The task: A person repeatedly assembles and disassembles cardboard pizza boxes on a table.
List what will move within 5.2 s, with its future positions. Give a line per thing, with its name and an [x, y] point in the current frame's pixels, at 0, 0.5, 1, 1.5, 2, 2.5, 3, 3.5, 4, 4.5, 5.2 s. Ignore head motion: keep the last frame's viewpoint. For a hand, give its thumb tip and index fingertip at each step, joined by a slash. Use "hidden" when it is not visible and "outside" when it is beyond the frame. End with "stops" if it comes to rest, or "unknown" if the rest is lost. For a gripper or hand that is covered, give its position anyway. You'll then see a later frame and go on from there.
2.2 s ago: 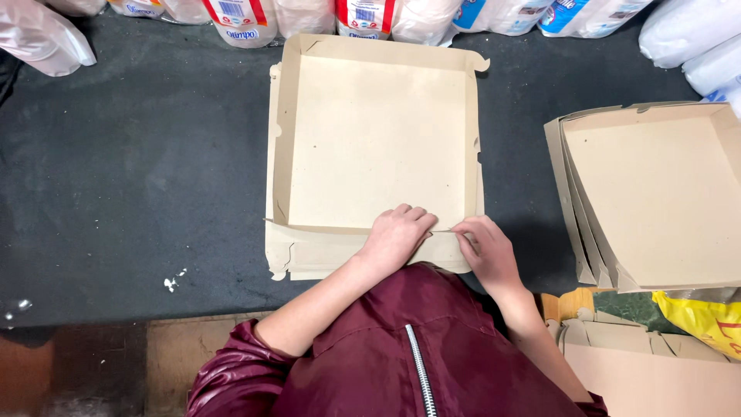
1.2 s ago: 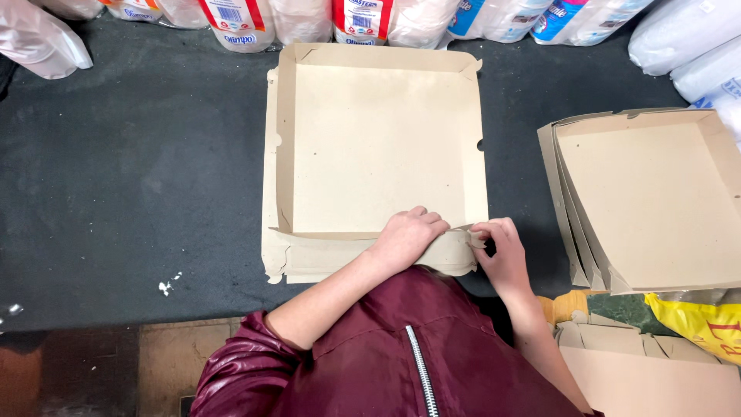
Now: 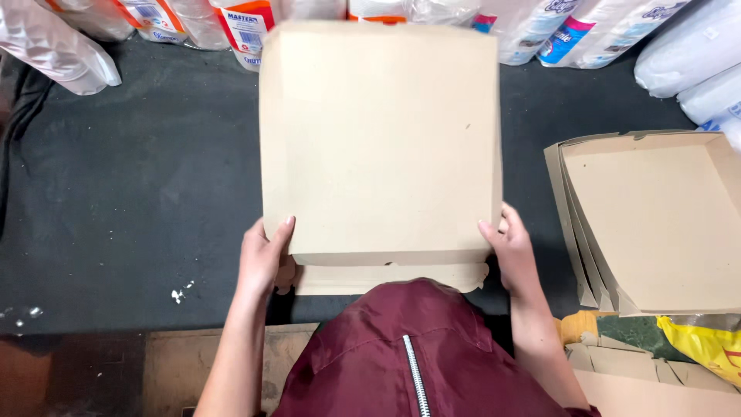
brown cardboard pizza box tray: [381, 145] [380, 183] [397, 174] [340, 263] stops
brown cardboard pizza box tray: [662, 220] [662, 220] [662, 220] [656, 219] [597, 138] [417, 190] [400, 179] [386, 161] [386, 159] [389, 162] [377, 164]
brown cardboard pizza box tray: hidden hidden hidden hidden [658, 210] [658, 210] [648, 217] stops
left hand: [293, 221]/[292, 231] [304, 236]/[275, 234] [403, 232]/[393, 187] [410, 222]/[400, 172] [401, 215]/[393, 170] [375, 292]/[370, 250] [357, 259]/[356, 257] [406, 251]/[409, 241] [414, 238]/[409, 243] [354, 213]/[356, 212] [388, 263]/[379, 256]
right hand: [484, 219]/[495, 198] [469, 248]/[488, 244] [491, 247]/[514, 222] [603, 244]/[602, 247] [618, 247]/[619, 235] [481, 240]/[494, 219] [607, 264]/[617, 245] [466, 241]/[463, 236] [468, 245]/[466, 239] [475, 257]/[473, 233] [495, 235]/[498, 221]

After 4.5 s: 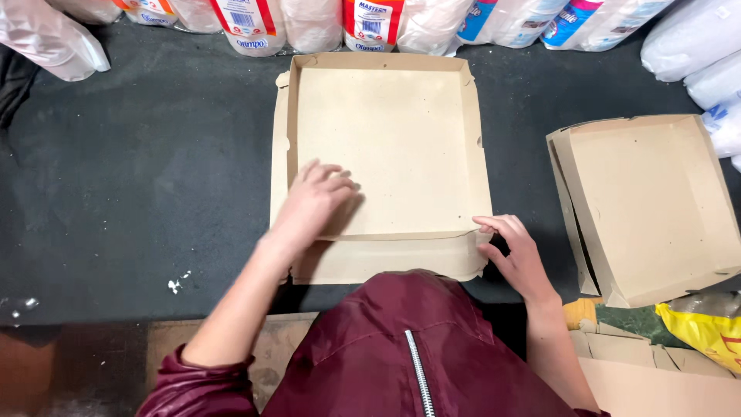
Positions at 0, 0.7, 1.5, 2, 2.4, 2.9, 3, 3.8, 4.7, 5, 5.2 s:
brown cardboard pizza box tray: [388, 147] [375, 150] [380, 148] [383, 150] [383, 152] [368, 164] [362, 151] [367, 137] [370, 141] [379, 163] [379, 150]
left hand: [352, 201]/[355, 200] [387, 251]/[378, 244] [427, 233]/[421, 234] [428, 234]/[422, 233] [286, 184]/[302, 171] [337, 251]/[332, 246] [359, 248]/[348, 244] [414, 224]/[407, 228] [271, 186]/[278, 181] [323, 245]/[323, 249] [395, 257]/[389, 252]
right hand: [475, 244]/[474, 220] [497, 222]/[500, 207] [465, 240]/[466, 234] [474, 247]/[479, 234] [485, 237]/[492, 221] [532, 223]/[556, 197] [516, 229]/[535, 205] [444, 235]/[439, 215] [480, 226]/[480, 214] [503, 217]/[505, 207] [485, 235]/[486, 224]

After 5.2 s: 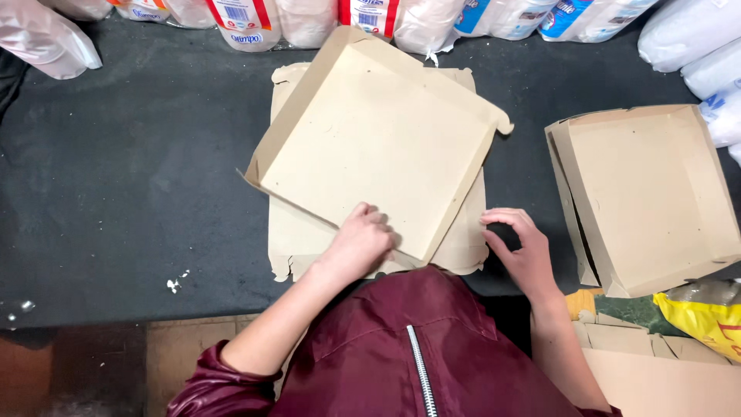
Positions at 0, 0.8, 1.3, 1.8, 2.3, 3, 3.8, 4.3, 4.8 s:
brown cardboard pizza box tray: [376, 148] [380, 144] [379, 149] [384, 151] [451, 143] [376, 167] [375, 164] [325, 257] [325, 257]
brown cardboard pizza box tray: [648, 197] [648, 197] [648, 197] [648, 197] [648, 197] [648, 197] [648, 197] [651, 191] [457, 164]
left hand: [394, 255]/[388, 251] [440, 247]/[433, 248] [444, 247]/[435, 251] [410, 257]/[419, 238] [295, 203]/[322, 202] [288, 222]/[273, 226] [384, 198]/[371, 165] [411, 213]/[415, 183] [393, 261]/[374, 212]
right hand: [484, 232]/[485, 222] [452, 253]/[451, 249] [453, 254]/[451, 247] [485, 251]/[487, 229] [617, 228]/outside [466, 230]/[486, 208] [470, 230]/[497, 202] [599, 213]/[606, 209] [437, 260]/[429, 258]

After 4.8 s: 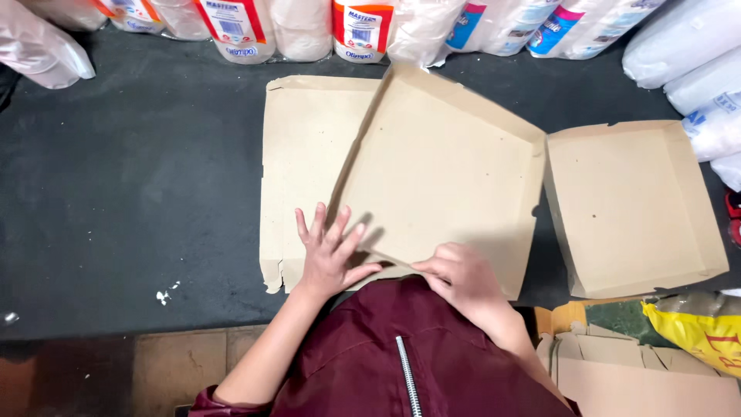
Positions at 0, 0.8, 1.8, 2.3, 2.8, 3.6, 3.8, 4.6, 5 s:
brown cardboard pizza box tray: [440, 185] [368, 157] [365, 155] [376, 166] [379, 161] [373, 155] [373, 155] [369, 159] [380, 162]
left hand: [385, 272]/[366, 223] [404, 244]/[408, 240] [422, 237]/[422, 242] [265, 182]/[278, 167] [375, 269]/[365, 260] [414, 248]/[406, 250] [419, 249]/[411, 250] [431, 249]/[426, 250] [427, 245]/[420, 245]
right hand: [429, 271]/[420, 269] [429, 243]/[427, 241] [453, 246]/[457, 234] [454, 246]/[453, 232] [510, 240]/[513, 233] [451, 252]/[449, 240] [450, 252]/[447, 242] [442, 256]/[437, 239] [454, 263]/[456, 245]

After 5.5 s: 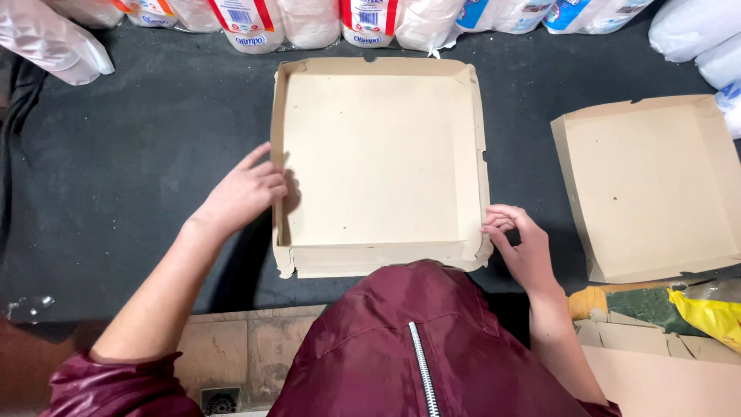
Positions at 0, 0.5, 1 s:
brown cardboard pizza box tray: [376, 154] [365, 137] [371, 139]
left hand: [282, 195]/[283, 193] [403, 239]/[397, 235] [440, 227]/[443, 224]
right hand: [489, 226]/[491, 208] [458, 243]/[461, 224] [455, 232]/[456, 221]

